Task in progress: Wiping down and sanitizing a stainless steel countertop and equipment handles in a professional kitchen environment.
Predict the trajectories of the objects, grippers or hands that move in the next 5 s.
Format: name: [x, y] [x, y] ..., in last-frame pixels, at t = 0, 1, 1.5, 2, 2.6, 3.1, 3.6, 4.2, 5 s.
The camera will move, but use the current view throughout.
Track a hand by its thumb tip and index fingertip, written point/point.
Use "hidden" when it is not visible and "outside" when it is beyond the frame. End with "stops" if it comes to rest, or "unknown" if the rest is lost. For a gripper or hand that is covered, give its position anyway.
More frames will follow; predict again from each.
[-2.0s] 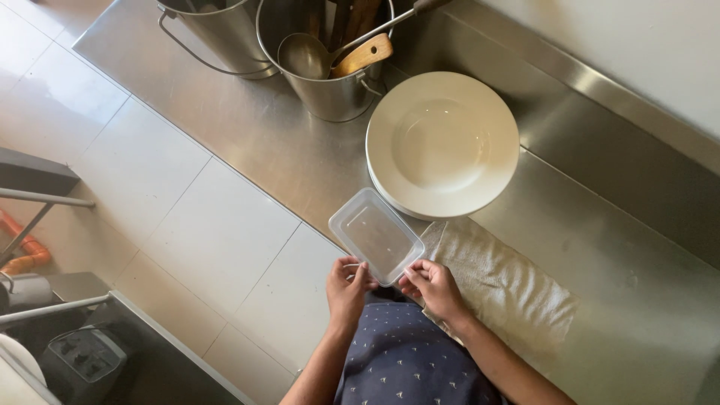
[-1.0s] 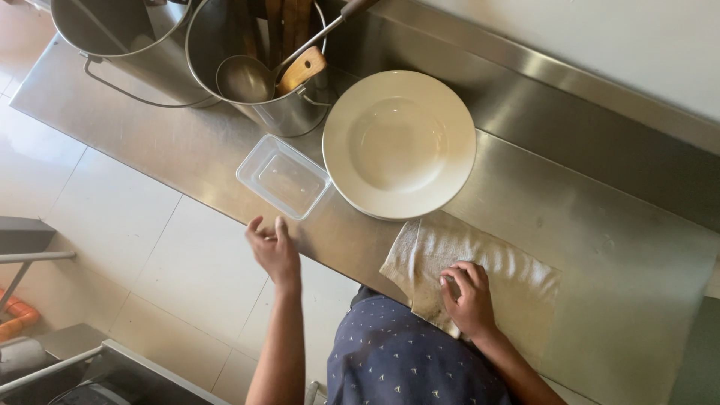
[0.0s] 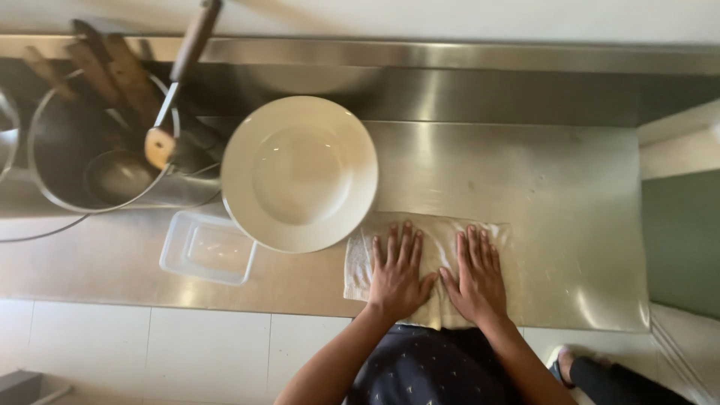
white cleaning cloth: [431, 270] [528, 276] [527, 276] [537, 273] [537, 266] [537, 251] [533, 228] [530, 209] [530, 180]
left hand: [436, 273]/[416, 229] [545, 280]/[515, 234] [533, 272]/[502, 229] [537, 268]/[507, 228] [552, 263]/[522, 223] [550, 243]/[521, 204] [549, 218]/[518, 182] [545, 197]/[517, 164] [544, 165]/[518, 134]
right hand: [442, 267]/[463, 230] [542, 282]/[569, 248] [544, 274]/[576, 240] [567, 267]/[592, 231] [556, 267]/[592, 230] [554, 244]/[590, 208] [548, 220]/[585, 186] [542, 201]/[574, 165] [540, 170]/[567, 138]

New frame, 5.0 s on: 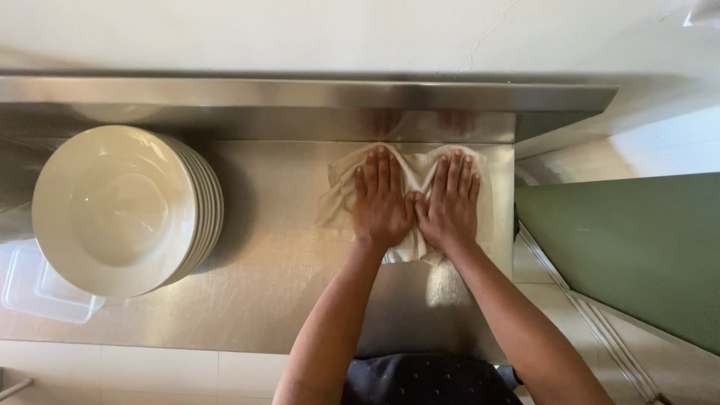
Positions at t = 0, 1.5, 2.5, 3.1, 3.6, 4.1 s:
white cleaning cloth: [407, 202] [399, 267] [402, 305] [397, 296] [391, 283] [386, 315]
left hand: [413, 190]/[389, 154] [406, 271]/[377, 231] [409, 306]/[380, 264] [411, 285]/[385, 248] [402, 279]/[381, 238] [395, 323]/[375, 285]
right hand: [419, 191]/[447, 156] [417, 266]/[445, 229] [412, 307]/[436, 269] [410, 295]/[430, 258] [406, 287]/[428, 250] [399, 322]/[424, 284]

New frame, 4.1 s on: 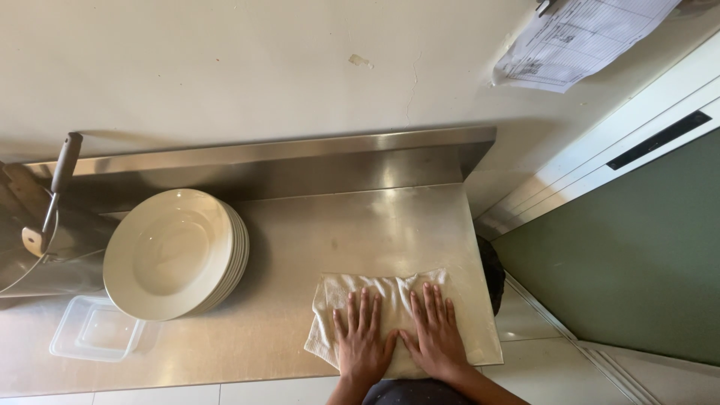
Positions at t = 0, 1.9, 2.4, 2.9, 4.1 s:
white cleaning cloth: [388, 323] [375, 284] [376, 284] [379, 278] [381, 298]
left hand: [397, 329]/[375, 293] outside [401, 282]/[394, 269] [385, 275]/[365, 252] [387, 302]/[361, 271]
right hand: [400, 332]/[415, 291] [393, 279]/[398, 245] [392, 281]/[398, 246] [392, 277]/[398, 243] [394, 304]/[402, 264]

